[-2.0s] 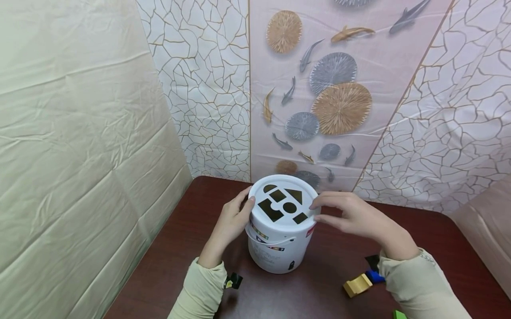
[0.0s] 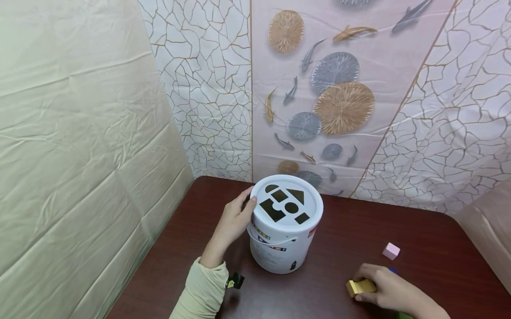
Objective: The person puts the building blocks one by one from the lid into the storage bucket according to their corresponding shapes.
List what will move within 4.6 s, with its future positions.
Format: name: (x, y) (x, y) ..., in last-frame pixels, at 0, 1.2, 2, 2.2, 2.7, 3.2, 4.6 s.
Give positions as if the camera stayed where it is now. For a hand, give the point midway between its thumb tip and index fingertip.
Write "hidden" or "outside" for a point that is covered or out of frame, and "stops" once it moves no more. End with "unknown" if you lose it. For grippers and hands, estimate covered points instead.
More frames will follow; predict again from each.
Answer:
yellow arch block: (362, 287) (353, 278) (342, 241) (337, 233) (309, 208) (278, 202) (267, 208)
right hand: (356, 288) (349, 279) (343, 245) (339, 235) (311, 213) (281, 203) (272, 207)

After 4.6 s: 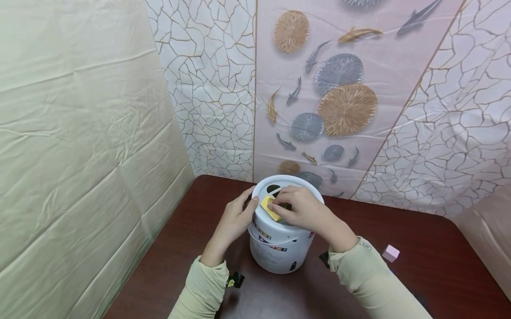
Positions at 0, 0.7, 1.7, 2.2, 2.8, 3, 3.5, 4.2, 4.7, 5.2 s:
pink cube block: (391, 253) (391, 253) (391, 253) (391, 253) (391, 253) (391, 253) (391, 253) (393, 250) (387, 242) (370, 223)
right hand: (274, 207) (273, 210) (295, 208) (309, 208) (348, 221) (365, 228) (388, 238) (389, 249) (382, 240) (366, 221)

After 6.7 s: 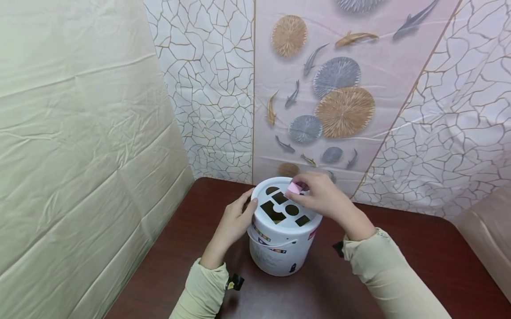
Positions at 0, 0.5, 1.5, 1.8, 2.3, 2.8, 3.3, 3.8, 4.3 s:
pink cube block: (293, 190) (281, 191) hidden hidden hidden hidden hidden hidden hidden
right hand: (294, 190) (283, 192) (283, 193) (287, 192) (315, 191) (346, 212) (370, 244) (379, 268) (380, 276)

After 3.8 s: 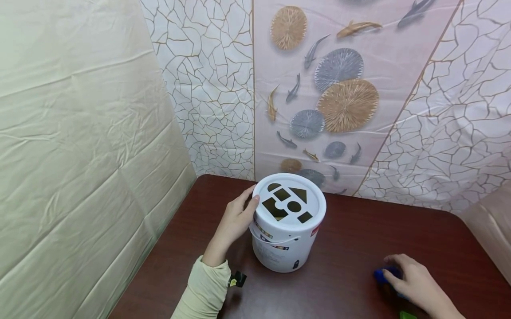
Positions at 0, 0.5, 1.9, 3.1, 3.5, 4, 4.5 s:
dark blue cylinder block: (386, 276) (384, 273) (364, 249) (333, 191) (311, 196) (297, 201) (296, 202)
right hand: (384, 264) (384, 273) (366, 247) (338, 194) (316, 198) (304, 203) (300, 204)

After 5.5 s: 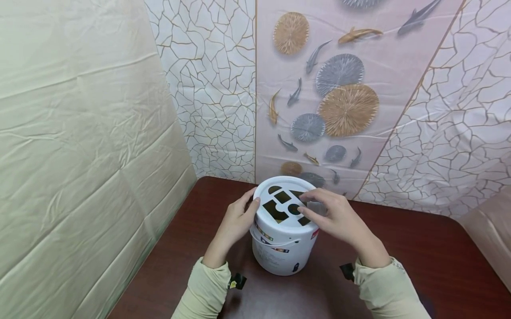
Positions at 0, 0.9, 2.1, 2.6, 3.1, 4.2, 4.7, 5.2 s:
light blue rectangular block: (405, 296) (405, 296) (404, 294) (404, 293) (402, 292) (366, 247) (338, 219) (315, 209)
right hand: (305, 205) (359, 224) (396, 289) (398, 290) (395, 289) (366, 245) (340, 219) (317, 208)

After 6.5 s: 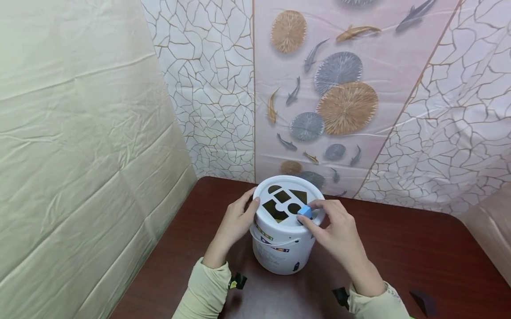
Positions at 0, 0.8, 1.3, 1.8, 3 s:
right hand: (309, 211) (312, 213) (314, 214) (324, 215) (367, 242)

